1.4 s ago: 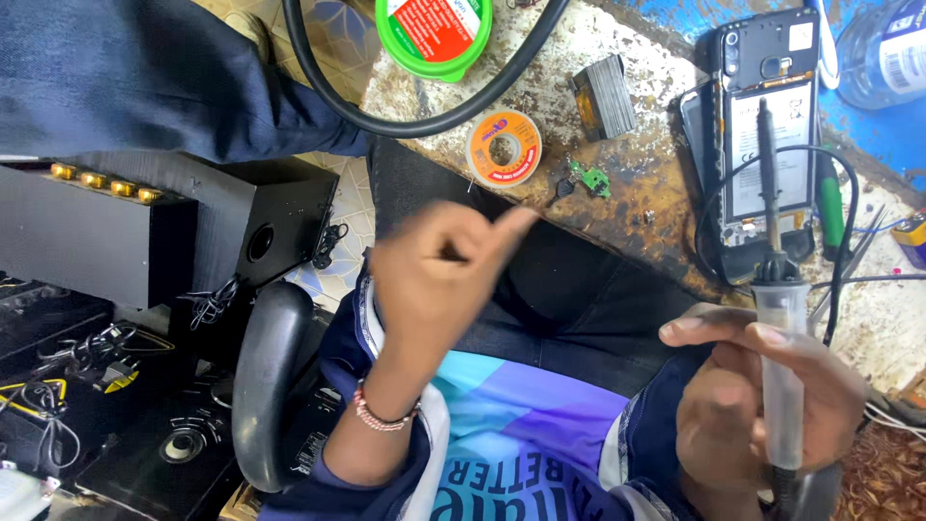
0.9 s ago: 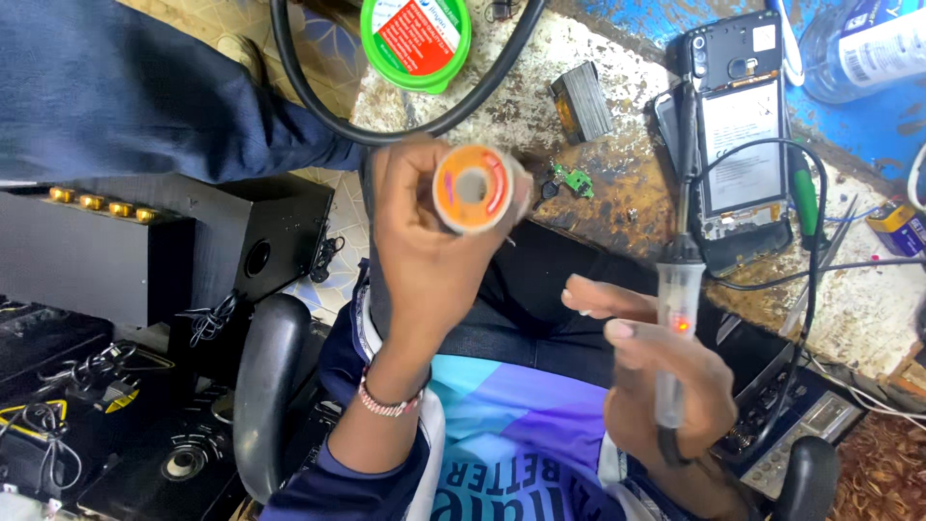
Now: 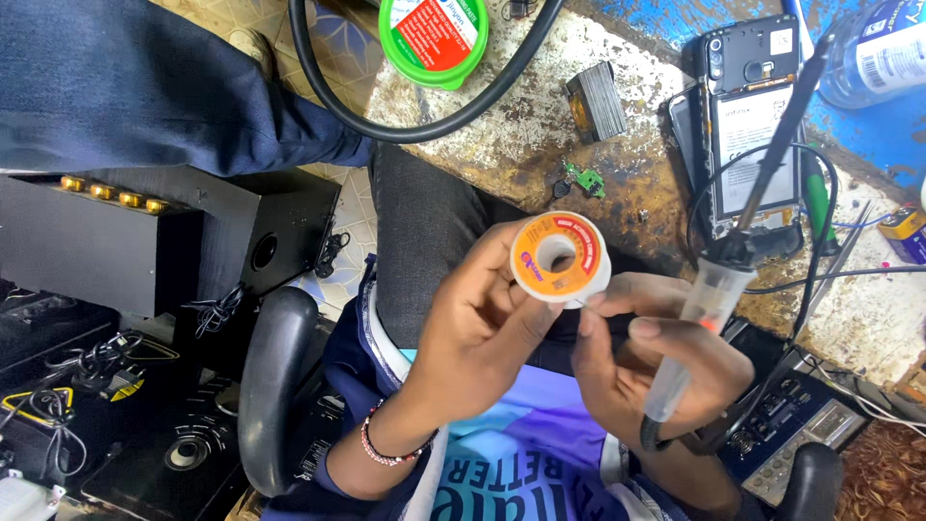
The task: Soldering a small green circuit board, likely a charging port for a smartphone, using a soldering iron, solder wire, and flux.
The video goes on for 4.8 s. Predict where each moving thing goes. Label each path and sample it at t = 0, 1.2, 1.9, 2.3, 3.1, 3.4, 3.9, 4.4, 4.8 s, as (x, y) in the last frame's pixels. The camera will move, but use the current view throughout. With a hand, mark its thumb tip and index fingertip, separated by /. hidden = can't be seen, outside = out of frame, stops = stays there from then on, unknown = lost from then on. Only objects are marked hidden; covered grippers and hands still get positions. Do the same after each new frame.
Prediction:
soldering iron with clear handle: (721, 278) (818, 270) (730, 273) (720, 257) (745, 258) (747, 264) (741, 282) (719, 272) (714, 268)
solder wire spool with orange label: (558, 259) (479, 298) (540, 268) (537, 266) (536, 273) (535, 277) (533, 281) (535, 274) (536, 273)
small green circuit board: (583, 178) (583, 178) (583, 178) (583, 178) (590, 195) (586, 201) (591, 186) (590, 173) (590, 173)
left hand: (558, 299)/(562, 234) (557, 279)/(533, 278) (573, 204)/(562, 230) (569, 204)/(559, 229) (571, 211)/(555, 229) (572, 216)/(560, 237) stops
right hand: (598, 317)/(642, 326) (674, 321)/(765, 327) (766, 306)/(756, 263) (745, 274)/(748, 250) (772, 278)/(789, 249) (776, 281)/(790, 255) (775, 302)/(786, 273) (746, 290)/(761, 267) (738, 287)/(757, 266)

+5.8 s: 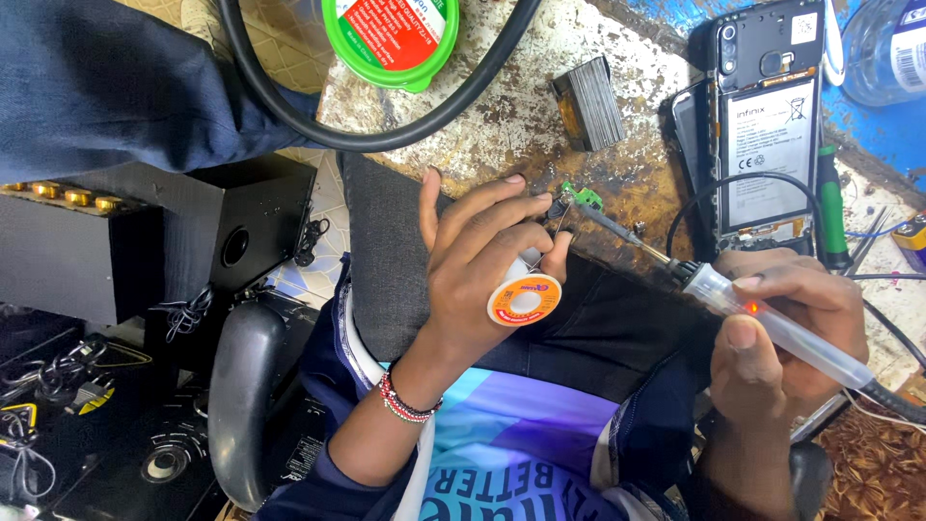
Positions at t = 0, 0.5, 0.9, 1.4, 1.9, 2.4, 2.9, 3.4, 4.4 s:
soldering iron with clear handle: (713, 288) (718, 289) (724, 293) (720, 286) (720, 286) (720, 286) (750, 295) (775, 318) (732, 317)
solder wire spool with orange label: (524, 298) (522, 299) (523, 299) (523, 302) (523, 301) (523, 302) (516, 309) (555, 347) (489, 315)
small green circuit board: (582, 197) (582, 197) (582, 197) (582, 197) (582, 197) (582, 197) (582, 197) (555, 188) (541, 204)
left hand: (563, 230)/(548, 256) (563, 230)/(548, 255) (563, 231)/(547, 257) (564, 233)/(547, 257) (564, 233)/(547, 258) (564, 233)/(547, 257) (560, 242)/(542, 267) (603, 288)/(576, 314) (545, 252)/(525, 277)
right hand: (743, 317)/(762, 285) (749, 317)/(765, 288) (753, 317)/(769, 286) (749, 315)/(768, 282) (750, 312)/(768, 282) (749, 313)/(766, 281) (782, 325)/(798, 290) (809, 351)/(824, 314) (768, 346)/(778, 310)

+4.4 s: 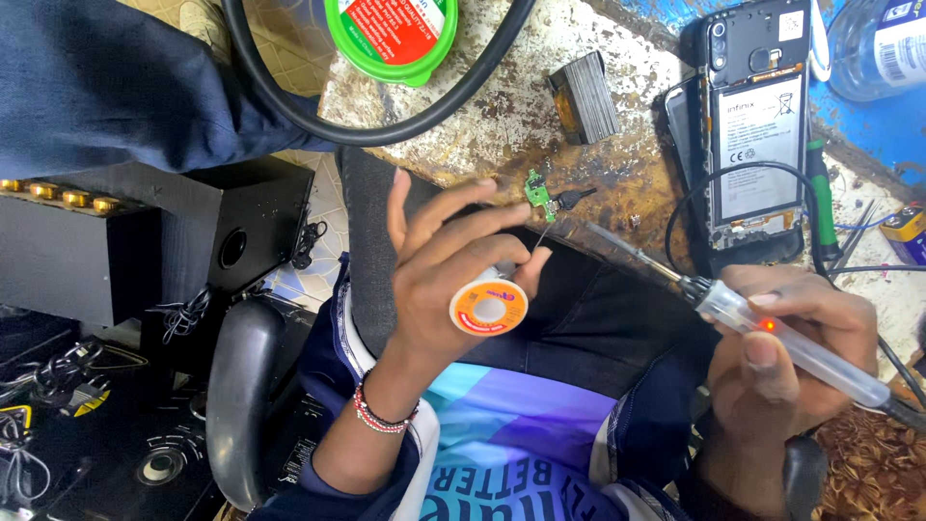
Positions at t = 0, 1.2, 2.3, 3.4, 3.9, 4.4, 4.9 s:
soldering iron with clear handle: (728, 305) (722, 292) (714, 283) (717, 286) (740, 299) (770, 314) (784, 333)
solder wire spool with orange label: (489, 305) (496, 282) (502, 278) (499, 279) (460, 208) (450, 175) (450, 175)
small green circuit board: (540, 195) (549, 195) (551, 195) (549, 195) (551, 197) (551, 197) (559, 206)
left hand: (544, 242)/(525, 268) (554, 222)/(531, 253) (560, 220)/(535, 246) (556, 221)/(533, 251) (532, 176)/(470, 150) (517, 266)/(414, 256) (543, 221)/(549, 188)
right hand: (763, 332)/(772, 298) (757, 316)/(766, 286) (747, 307)/(757, 277) (749, 312)/(763, 280) (773, 329)/(784, 293) (806, 342)/(816, 308) (823, 367)/(829, 331)

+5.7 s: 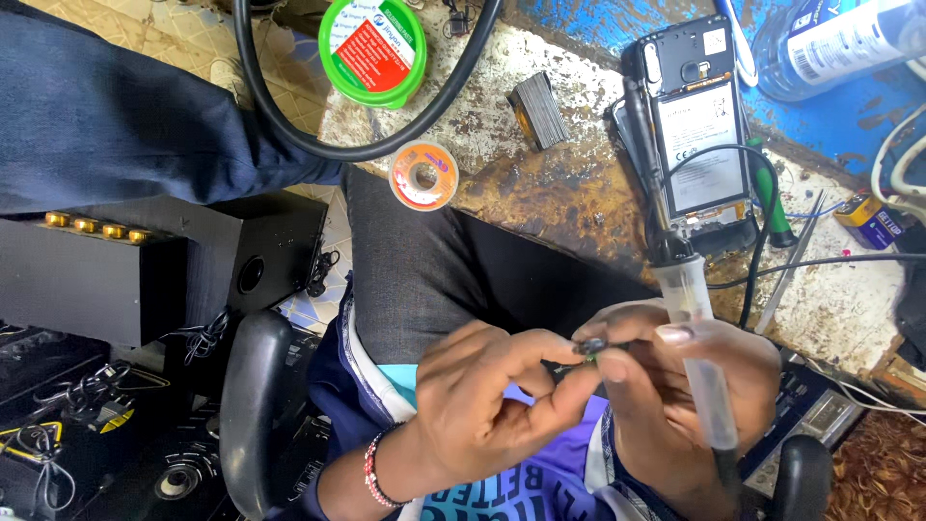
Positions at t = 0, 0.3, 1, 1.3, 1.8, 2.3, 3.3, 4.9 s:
soldering iron with clear handle: (683, 282) (683, 306) (729, 303) (724, 314) (728, 283) (723, 280) (697, 272) (734, 296)
small green circuit board: (589, 349) (576, 361) (597, 385) (591, 393) (597, 353) (532, 230) (528, 223) (550, 208)
left hand: (596, 372)/(566, 346) (569, 399)/(555, 311) (572, 397)/(586, 368) (561, 395)/(581, 377) (567, 379)/(583, 321) (507, 234)/(487, 265) (515, 203)/(495, 228) (420, 107)/(337, 46)
right hand: (615, 364)/(677, 339) (619, 386)/(612, 355) (635, 391)/(720, 377) (637, 406)/(717, 399) (631, 357)/(717, 345) (777, 374)/(761, 281) (752, 299)/(732, 274) (802, 345)/(774, 317)

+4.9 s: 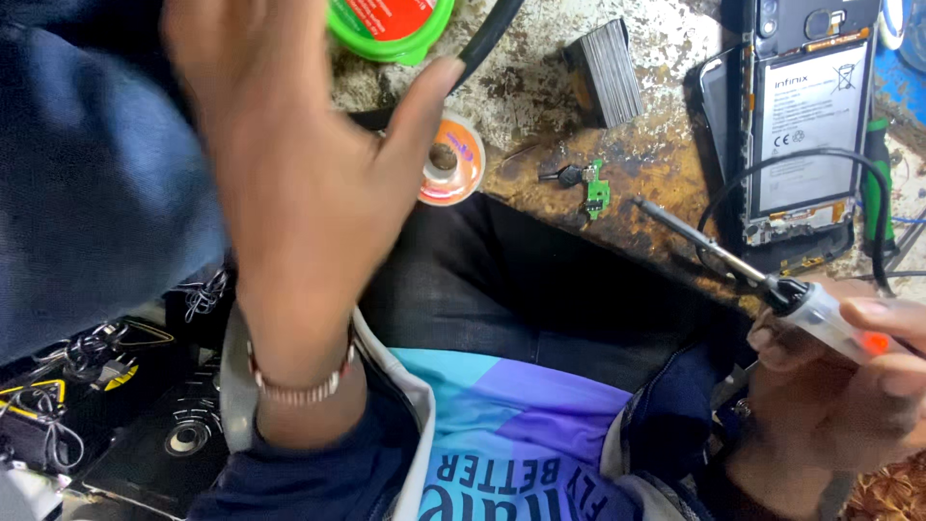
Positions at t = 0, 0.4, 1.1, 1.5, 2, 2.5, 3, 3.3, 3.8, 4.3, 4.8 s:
soldering iron with clear handle: (813, 310) (855, 328) (729, 316) (775, 299) (811, 315) (792, 319) (806, 321) (790, 327) (806, 313) (810, 308) (799, 182)
round tub of yellow flux: (388, 23) (446, 109) (649, 341) (637, 348) (655, 372) (636, 357) (641, 334) (636, 329) (643, 328) (637, 328) (652, 137)
green plastic lid with red label: (388, 16) (381, 111) (608, 337) (549, 310) (419, 193) (421, 16) (411, 17) stops
thin wooden toothpick: hidden hidden hidden (661, 361) (687, 386) (664, 371) (658, 370) (654, 368) (645, 366) (594, 357) (504, 321)
left hand: (452, 62)/outside (474, 148)/(393, 62) (634, 402)/(603, 287) (543, 359)/(548, 309) (395, 219)/(425, 244) outside/(378, 29) (665, 395)/(690, 371) (657, 358)/(666, 377) (609, 386)/(621, 374) (535, 362)/(534, 343) (437, 337)/(438, 309)
right hand: (899, 383)/(858, 337) (859, 382)/(817, 350) (624, 422)/(667, 376) (610, 405)/(726, 370) (610, 434)/(760, 388) (598, 414)/(742, 389) (636, 409)/(749, 394) (645, 398)/(727, 389) (625, 390)/(745, 382) (607, 384)/(743, 371) (588, 213)/(778, 151)

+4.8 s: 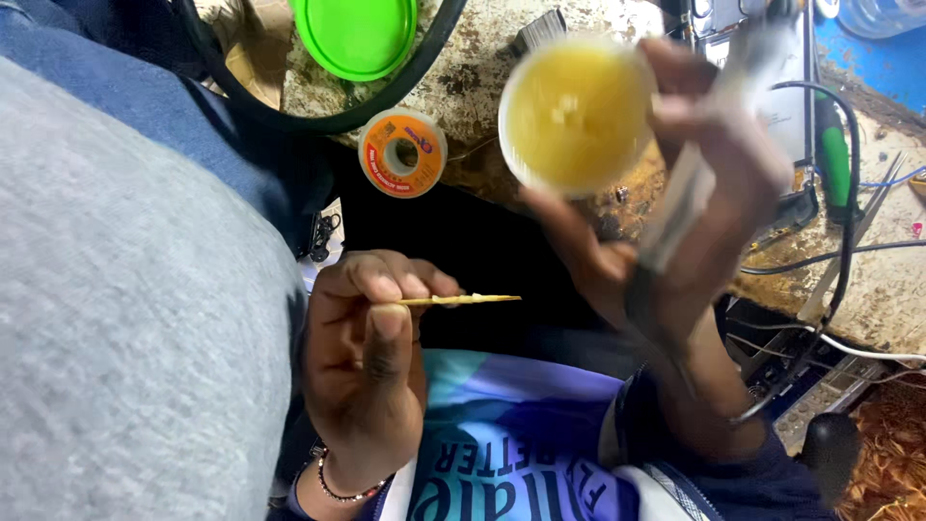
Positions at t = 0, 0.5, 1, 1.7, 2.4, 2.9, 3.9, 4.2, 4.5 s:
soldering iron with clear handle: (709, 145) (757, 38) (719, 30) (771, 47) (388, 42) (739, 167) (774, 299) (732, 322) (707, 314)
small green circuit board: (569, 176) (569, 176) (569, 176) (569, 176) (569, 176) (569, 176) (545, 185) stops
round tub of yellow flux: (577, 116) (575, 108) (579, 135) (572, 112) (338, 26) (362, 17) stops
thin wooden toothpick: (456, 300) (468, 266) (511, 240) (426, 278) (275, 70) (418, 223) (554, 174) (533, 203) (535, 185)
left hand: (388, 315)/(394, 293) (416, 279)/(419, 268) (455, 252)/(460, 236) (361, 283)/(375, 272) (210, 108)/(241, 78) (352, 265)/(339, 224) (516, 197)/(514, 180) (494, 224)/(491, 214) (495, 208)/(498, 202)
right hand: (532, 194)/(680, 116) (550, 186)/(656, 86) (536, 194)/(628, 82) (534, 160)/(646, 90) (323, 79)/outside (648, 323)/(668, 213) (834, 358)/(787, 302) (793, 397)/(773, 329) (770, 364)/(735, 319)

